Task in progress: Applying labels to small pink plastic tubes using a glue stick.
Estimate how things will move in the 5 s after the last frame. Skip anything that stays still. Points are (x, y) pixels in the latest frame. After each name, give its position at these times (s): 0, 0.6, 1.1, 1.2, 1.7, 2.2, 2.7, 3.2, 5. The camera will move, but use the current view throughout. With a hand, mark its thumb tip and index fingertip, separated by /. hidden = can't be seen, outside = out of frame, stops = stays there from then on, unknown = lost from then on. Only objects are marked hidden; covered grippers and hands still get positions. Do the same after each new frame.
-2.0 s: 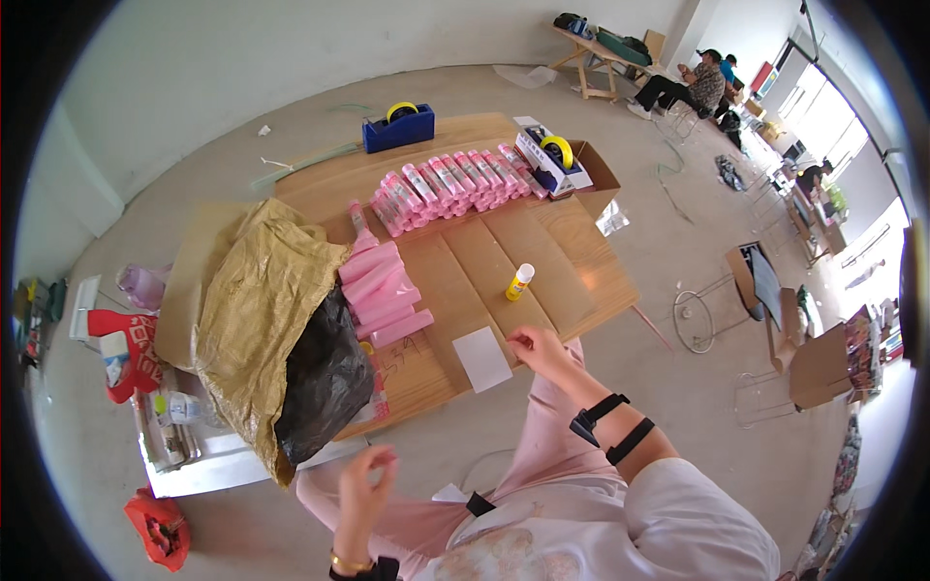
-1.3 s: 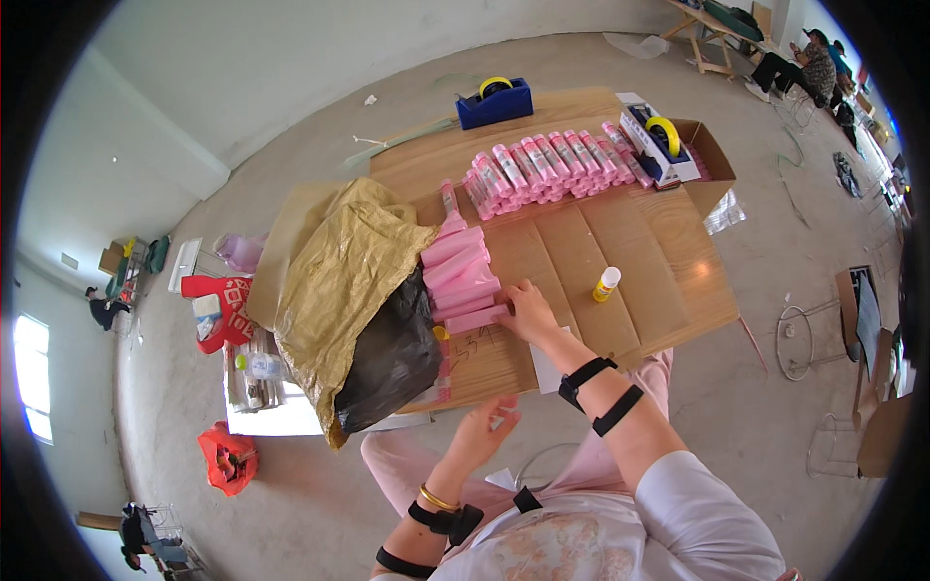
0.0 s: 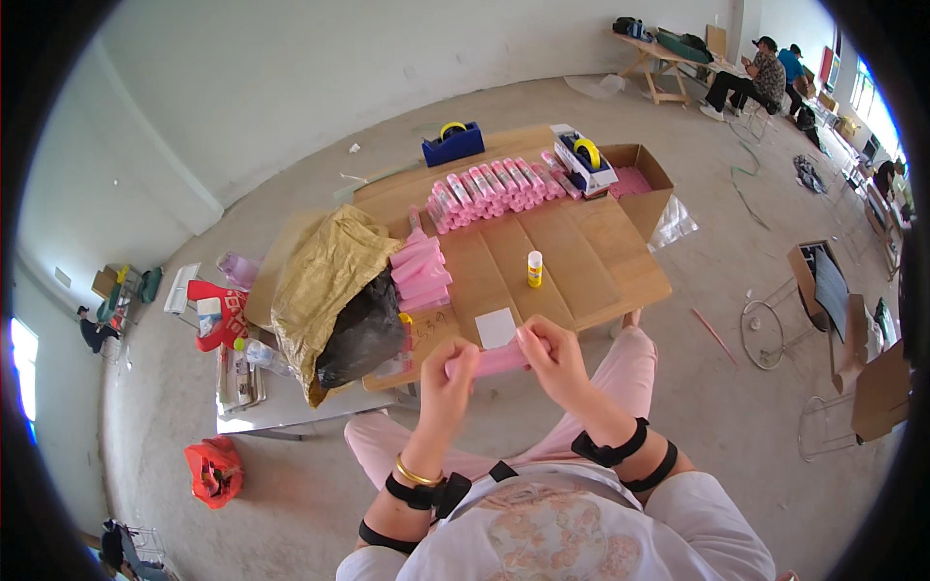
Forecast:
pink plastic tube: (494, 359) (580, 332) (570, 328) (568, 327) (533, 302) (516, 307) (498, 337) (481, 344) (503, 355)
white-backed printed paper label: (496, 328) (496, 328) (496, 325) (494, 325) (497, 310) (506, 294) (492, 315) (471, 327) (507, 360)
left hand: (470, 346)/(479, 360) (488, 357)/(495, 365) (482, 331)/(479, 336) (481, 331)/(478, 333) (494, 329)/(489, 321) (502, 336)/(497, 310) (483, 339)/(484, 326) (464, 341)/(475, 334) (466, 352)/(470, 352)
right hand: (519, 327)/(518, 345) (604, 323)/(601, 337) (591, 319)/(588, 330) (588, 319)/(586, 329) (553, 301)/(551, 304) (541, 317)/(546, 302) (538, 357)/(535, 334) (526, 354)/(530, 324) (528, 340)/(522, 334)

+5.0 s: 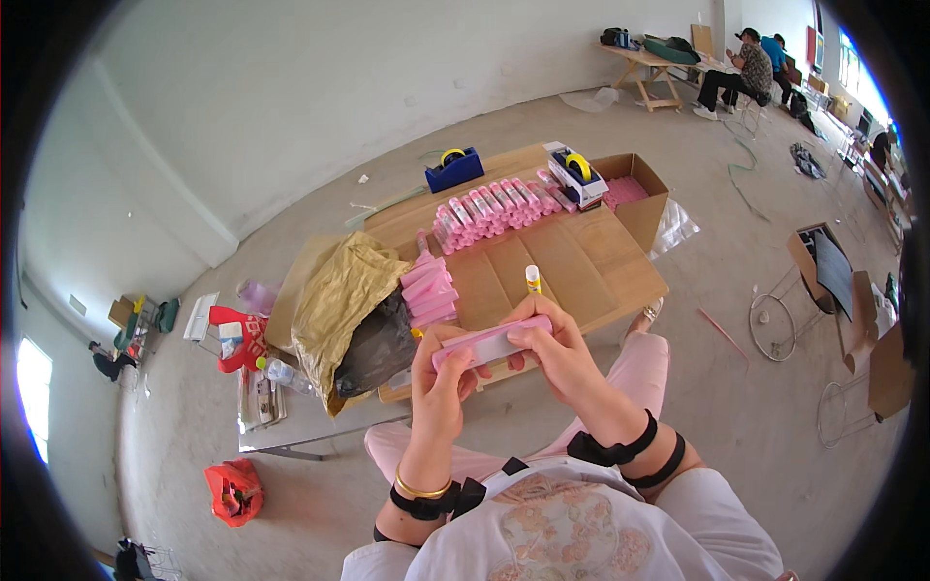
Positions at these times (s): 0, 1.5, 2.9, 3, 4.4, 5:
pink plastic tube: (491, 343) (490, 364) (496, 364) (496, 364) (498, 364) (462, 332)
white-backed printed paper label: (493, 344) (489, 365) (496, 364) (496, 364) (497, 364) (462, 332)
left hand: (461, 344)/(465, 345) (459, 363)/(468, 360) (487, 381)/(489, 362) (488, 381)/(490, 362) (478, 354)/(410, 292) (434, 313)/(470, 320)
right hand: (515, 331)/(510, 327) (514, 368)/(504, 356) (529, 357)/(517, 349) (530, 356)/(517, 349) (520, 389)/(528, 357) (530, 333)/(536, 323)

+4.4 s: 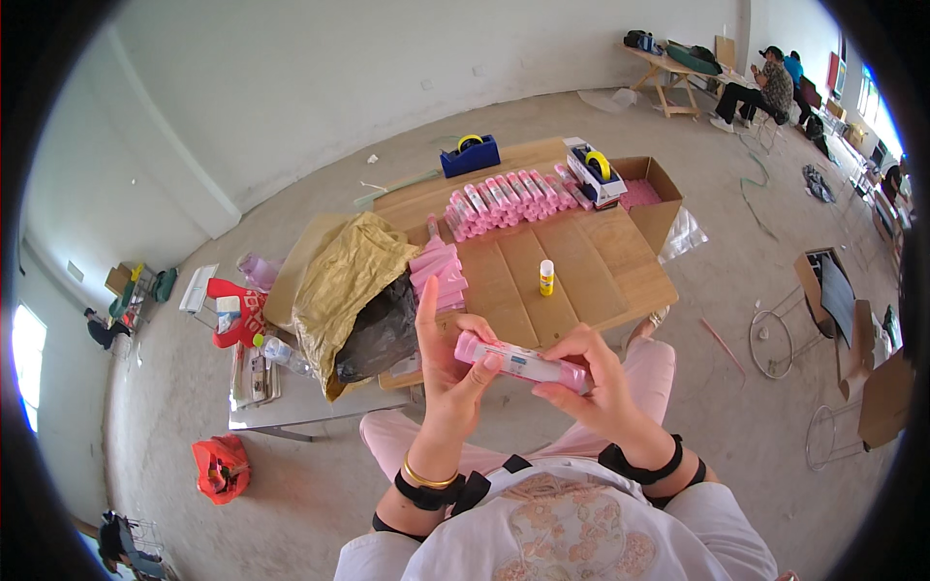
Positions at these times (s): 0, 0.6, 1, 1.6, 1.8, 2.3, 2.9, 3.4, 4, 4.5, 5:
pink plastic tube: (522, 363) (476, 324) (472, 310) (484, 322) (491, 338) (479, 355) (453, 339) (462, 348) (475, 350) (469, 336) (455, 326)
white-backed printed paper label: (520, 363) (476, 324) (472, 310) (483, 319) (491, 338) (479, 352) (453, 337) (462, 345) (474, 350) (469, 336) (455, 324)
yellow and white glue stick: (546, 277) (546, 277) (548, 282) (521, 328) (530, 314) (576, 328) (565, 356) (534, 380) (524, 320) (518, 314) (507, 329)
left hand: (503, 352)/(433, 280) (449, 303)/(485, 313) (455, 290)/(486, 298) (463, 304)/(496, 299) (473, 314)/(501, 321) (451, 333)/(505, 316) (422, 324)/(466, 301) (429, 321)/(478, 304) (448, 324)/(486, 316) (444, 310)/(473, 294) (427, 302)/(451, 285)
right hand: (540, 389)/(552, 358) (546, 331)/(552, 321) (538, 295)/(546, 270) (496, 340)/(494, 309) (500, 328)/(502, 298) (534, 345)/(543, 306) (523, 385)/(527, 351) (495, 392)/(502, 351) (491, 335)/(498, 297) (484, 332)/(493, 301) (479, 344)/(482, 314)

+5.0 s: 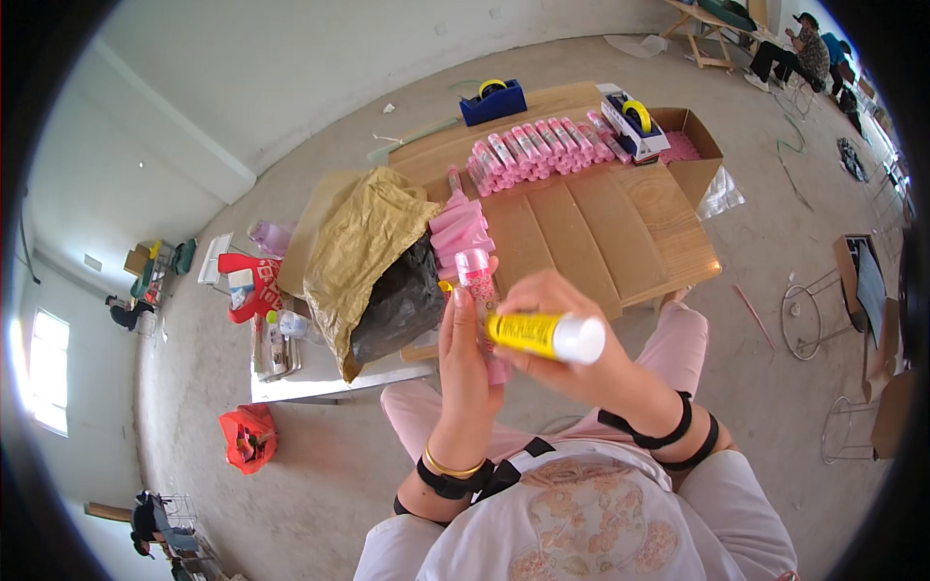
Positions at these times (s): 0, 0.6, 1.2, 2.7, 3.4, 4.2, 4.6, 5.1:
pink plastic tube: (481, 317) (482, 329) (471, 327) (456, 303) (511, 306) (676, 320) (639, 278) (629, 165)
white-backed printed paper label: (481, 314) (480, 328) (471, 325) (456, 303) (511, 306) (676, 320) (639, 278) (629, 165)
yellow and white glue stick: (545, 334) (540, 329) (545, 408) (550, 253) stops
left hand: (446, 291)/(475, 264) (447, 302)/(487, 281) (442, 307)/(458, 292) (430, 291)/(457, 281) (477, 295)/(493, 276) (464, 324)/(480, 313) (469, 336)/(479, 327) (480, 319)/(489, 316)
right hand: (509, 349)/(514, 315) (508, 346)/(510, 299) (522, 409)/(509, 378) (547, 273)/(556, 257) (514, 312)/(503, 286) (776, 305)/(765, 269) (643, 263)/(630, 273) (627, 163)/(627, 174)

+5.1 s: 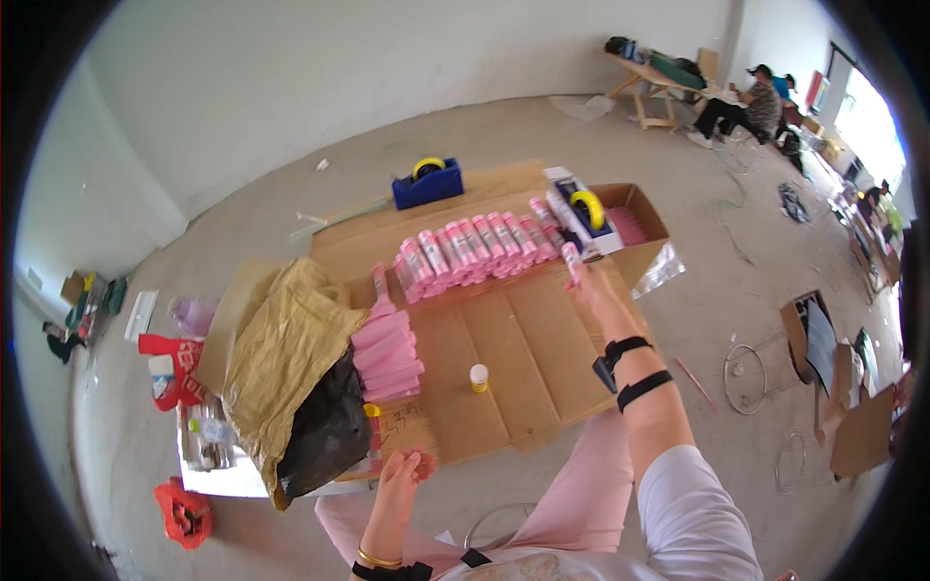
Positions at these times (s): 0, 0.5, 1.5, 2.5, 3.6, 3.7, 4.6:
pink plastic tube: (574, 264) (559, 243) hidden hidden hidden hidden hidden
white-backed printed paper label: (574, 264) (559, 243) hidden hidden hidden hidden hidden
left hand: (413, 455)/(421, 449) (388, 405)/(394, 401) (330, 537)/(321, 526) (339, 521)/(314, 502) (323, 543)/(300, 522) (327, 541)/(301, 522) (372, 368)/(364, 347)
right hand: (573, 263)/(570, 275) (567, 255)/(577, 251) (638, 407)/(636, 409) (615, 401)/(613, 406) (646, 460)/(643, 466) (646, 461)/(643, 467) (642, 485)/(639, 488)

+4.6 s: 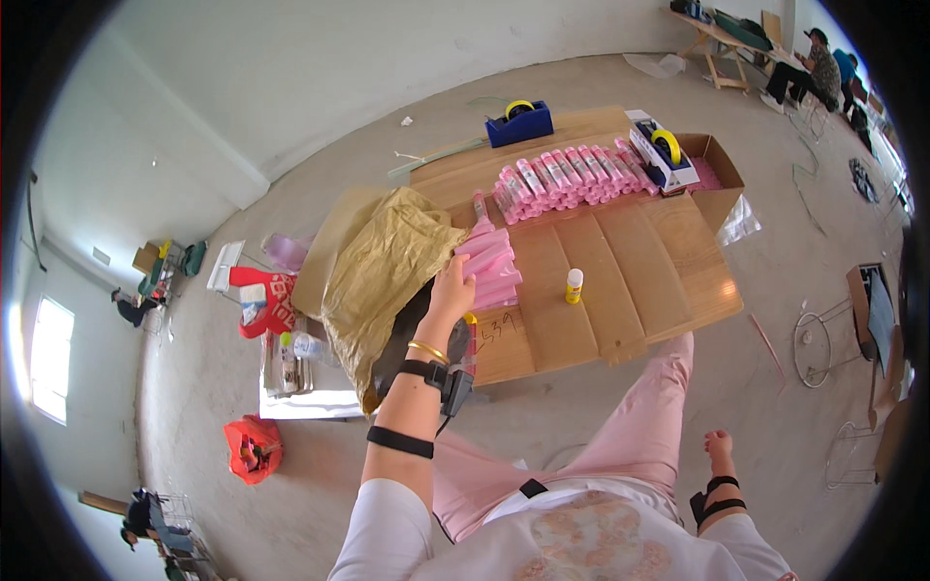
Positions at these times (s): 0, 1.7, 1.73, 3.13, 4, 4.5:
pink plastic tube: (485, 263) (564, 419) (558, 419) (584, 362) (541, 368) (600, 363)
white-backed paper label: hidden hidden hidden hidden (477, 351) (496, 362)
left hand: (474, 276)/(466, 257) (561, 436)/(558, 430) (561, 432)/(554, 424) (479, 357)/(455, 342) (466, 366)/(460, 361) (495, 376)/(483, 359)
right hand: (711, 433)/(707, 437) (585, 387)/(587, 405) (582, 385)/(584, 404) (613, 341)/(606, 354) (575, 335)/(567, 355) (632, 343)/(623, 357)

